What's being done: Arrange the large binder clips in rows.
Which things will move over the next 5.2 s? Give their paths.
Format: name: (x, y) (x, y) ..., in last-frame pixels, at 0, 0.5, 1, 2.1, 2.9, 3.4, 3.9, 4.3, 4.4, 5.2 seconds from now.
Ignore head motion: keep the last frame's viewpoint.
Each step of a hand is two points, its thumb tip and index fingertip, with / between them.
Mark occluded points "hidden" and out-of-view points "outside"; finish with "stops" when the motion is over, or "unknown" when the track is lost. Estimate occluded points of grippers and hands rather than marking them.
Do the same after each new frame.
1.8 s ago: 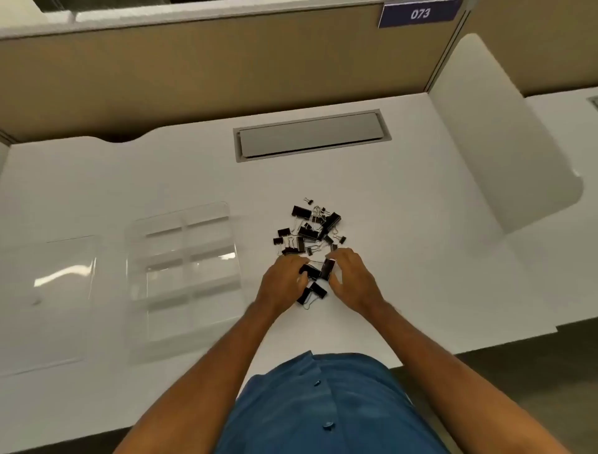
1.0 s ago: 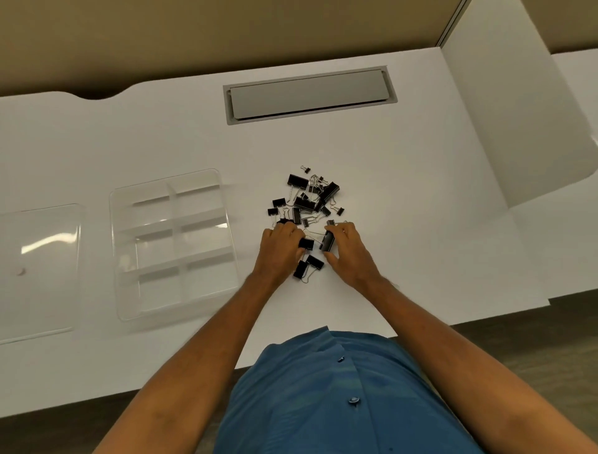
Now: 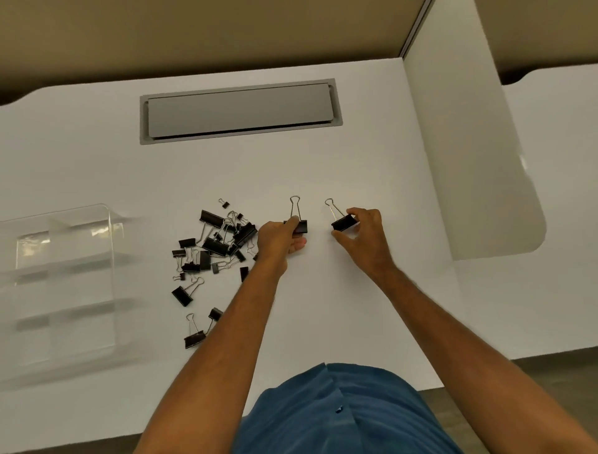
large black binder clip: (344, 223) (330, 213) (322, 218) (320, 217) (320, 217) (320, 217) (320, 217) (320, 217) (320, 217) hidden
large black binder clip: (216, 246) (216, 246) (216, 246) (216, 246) (184, 246) (185, 243) (173, 258) (162, 263) (163, 260) (332, 218)
large black binder clip: (211, 219) (211, 219) (211, 219) (211, 219) (211, 219) (211, 219) (211, 219) (182, 216) (184, 213) (368, 217)
large black binder clip: (245, 234) (245, 234) (245, 234) (245, 234) (205, 246) (205, 240) (197, 210) (189, 209) (194, 207) (385, 219)
left hand: (295, 220)/(298, 228) (299, 221)/(282, 219) (290, 229)/(297, 216) (284, 232)/(282, 211) (186, 263)/(171, 242) (186, 255)/(167, 240) (173, 260)/(149, 248) (164, 259)/(150, 258) (166, 258)/(151, 260) (334, 224)/(323, 215)
right hand: (334, 234)/(348, 212) (320, 224)/(337, 202) (323, 226)/(321, 212) (318, 231)/(326, 205) (209, 255)/(204, 232) (193, 246)/(195, 232) (183, 223)/(174, 203) (175, 229)/(174, 204) (173, 229)/(180, 204) (353, 219)/(379, 221)

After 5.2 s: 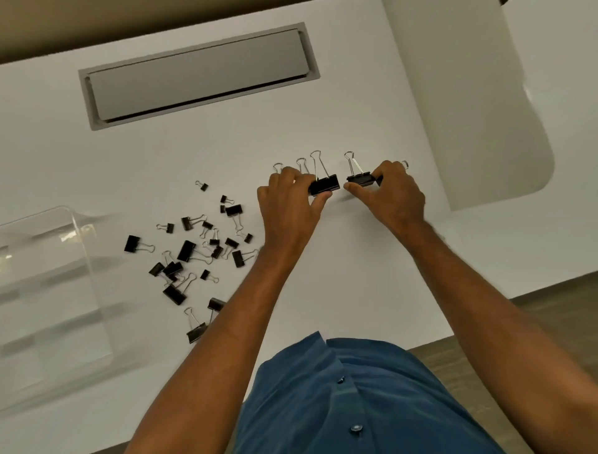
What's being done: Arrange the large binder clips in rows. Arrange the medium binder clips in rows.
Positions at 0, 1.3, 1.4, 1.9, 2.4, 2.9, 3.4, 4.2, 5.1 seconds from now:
large black binder clip: (323, 185) (341, 179) (341, 179) (336, 179) (332, 181) stops
large black binder clip: (380, 179) (388, 168) (388, 168) (383, 170) (376, 173) stops
left hand: (327, 192)/(313, 183) (338, 189)/(328, 173) (337, 189)/(331, 174) (331, 188)/(327, 174) (326, 190)/(324, 177) (326, 191)/(324, 178) (328, 193)/(323, 174) (207, 291)/(199, 278) (174, 313)/(165, 297)
right hand: (346, 183)/(374, 181) (391, 177)/(384, 161) (390, 176)/(383, 160) (373, 178)/(372, 164) (366, 183)/(366, 168) (371, 181)/(369, 165) (370, 182)/(372, 157) (279, 261)/(275, 240) (227, 313)/(199, 301)

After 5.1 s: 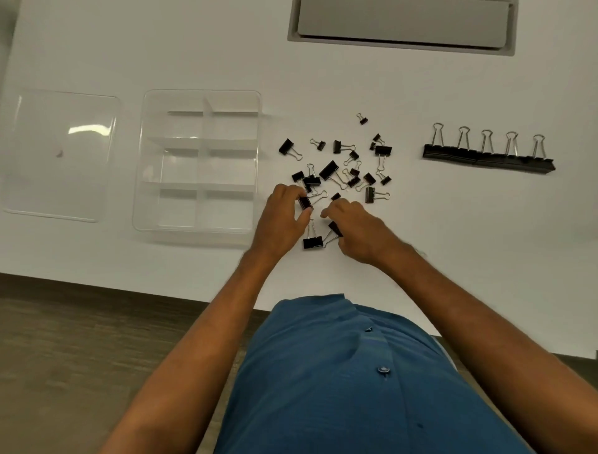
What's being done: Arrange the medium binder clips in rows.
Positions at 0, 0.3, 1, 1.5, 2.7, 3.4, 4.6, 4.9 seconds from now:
medium black binder clip: (313, 242) (314, 244) (374, 217) (435, 193) (442, 194) stops
medium black binder clip: (335, 228) (346, 234) (447, 217) (474, 196) (463, 197) (462, 197) (462, 197) hidden
medium black binder clip: (329, 170) (329, 170) (329, 170) (329, 170) (329, 170) hidden (368, 172) (435, 199)
left hand: (310, 214)/(307, 199) (318, 253)/(314, 230) (380, 221)/(381, 208) (435, 199)/(436, 188) (438, 203)/(440, 188) (339, 179)/(338, 168) (307, 218)/(299, 198) (311, 209)/(311, 202)
right hand: (347, 236)/(328, 215) (348, 241)/(341, 224) (438, 219)/(451, 210) (459, 196)/(478, 192) (460, 204)/(463, 188) (389, 185)/(388, 165) (368, 183)/(368, 167) (431, 201)/(433, 191)

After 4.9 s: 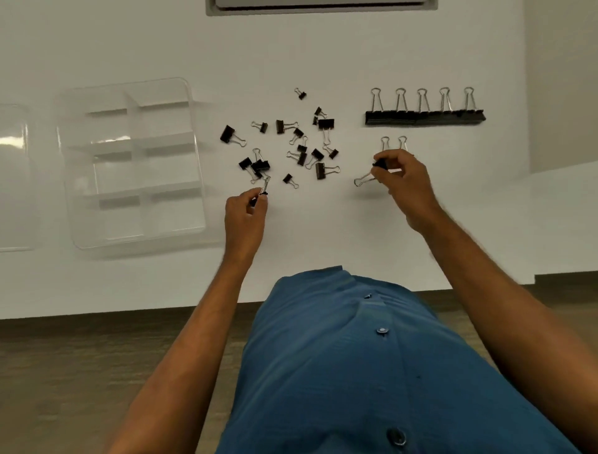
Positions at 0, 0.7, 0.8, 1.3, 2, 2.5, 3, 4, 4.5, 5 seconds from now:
medium black binder clip: (259, 198) (417, 154) (429, 149) (439, 158) (439, 156) (437, 157) (429, 161) stops
medium black binder clip: (380, 166) (461, 176) (465, 173) (472, 161) (456, 160) (450, 160) stops
left hand: (263, 196)/(262, 188) (413, 153)/(406, 151) (441, 150)/(429, 145) (446, 162)/(430, 158) (431, 167)/(425, 144) (395, 171)/(394, 150) (394, 168)/(396, 154) (398, 169)/(395, 148) (342, 176)/(336, 159) (265, 174)/(260, 156)
right hand: (377, 169)/(377, 159) (466, 171)/(470, 169) (468, 170)/(474, 167) (468, 163)/(475, 152) (453, 168)/(455, 151) (442, 166)/(440, 152) (437, 165)/(432, 155) (433, 170)/(442, 143) (388, 163)/(391, 141) (335, 149)/(332, 123)

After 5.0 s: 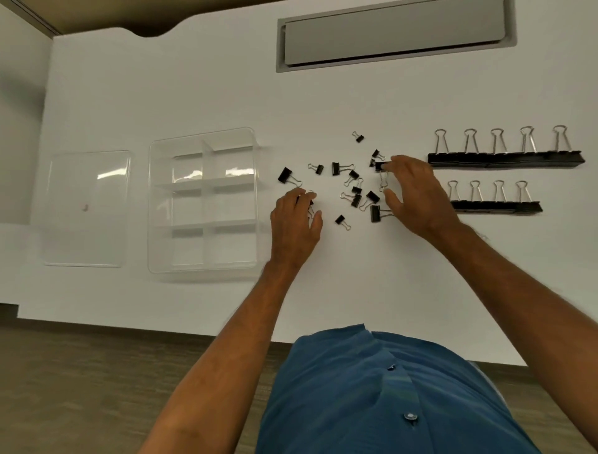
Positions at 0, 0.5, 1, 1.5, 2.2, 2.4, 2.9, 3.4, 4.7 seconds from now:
small black binder clip: (285, 175) hidden hidden hidden (290, 181) (351, 219) (439, 242) (456, 240) (462, 244)
small black binder clip: (382, 167) (384, 172) (391, 178) (384, 186) (426, 213) (476, 246) (488, 253) (481, 244) (480, 244)
left hand: (316, 215)/(312, 198) (281, 183)/(291, 168) (281, 184)/(291, 173) (282, 191)/(289, 182) (287, 188)/(293, 178) (349, 213)/(345, 206) (450, 244)/(435, 240) (453, 245)/(451, 235) (463, 252)/(455, 238)
right hand: (390, 192)/(388, 167) (403, 183)/(380, 162) (397, 181)/(387, 172) (388, 193)/(379, 180) (426, 211)/(426, 207) (471, 254)/(475, 240) (490, 258)/(492, 248) (487, 250)/(485, 239) (483, 252)/(488, 234)

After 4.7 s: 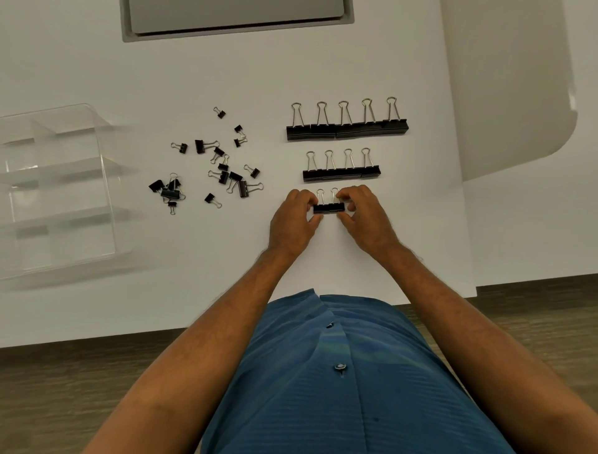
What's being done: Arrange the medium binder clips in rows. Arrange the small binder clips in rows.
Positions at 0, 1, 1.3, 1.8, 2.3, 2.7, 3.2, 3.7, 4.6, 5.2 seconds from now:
small black binder clip: (321, 209) (320, 208) (320, 208) (320, 208) (320, 208) (320, 208) (320, 208) (320, 208) (325, 209) (342, 210)
small black binder clip: (336, 207) (335, 207) (335, 207) (335, 207) (335, 207) (335, 207) (335, 207) (335, 207) (340, 207) (357, 209)
small black binder clip: (170, 194) (170, 194) (170, 194) (178, 200) (264, 234) (290, 219) (294, 212) (298, 211) (311, 210) (329, 211)
small black binder clip: (244, 189) (244, 189) (243, 188) (241, 199) (298, 227) (359, 223) (363, 206) (356, 203) (354, 206) (371, 208)
left hand: (321, 216)/(314, 204) (163, 199)/(152, 188) (174, 196)/(158, 188) (187, 205)/(173, 196) (271, 233)/(260, 231) (300, 222)/(284, 220) (305, 216)/(289, 209) (301, 218)/(300, 201) (317, 216)/(314, 203) (333, 215)/(331, 204)
right hand: (339, 214)/(341, 197) (237, 203)/(244, 181) (236, 196)/(242, 180) (234, 212)/(239, 193) (290, 236)/(297, 225) (354, 234)/(360, 216) (371, 213)/(360, 199) (361, 208)/(352, 198) (349, 213)/(349, 200) (367, 215)/(366, 204)

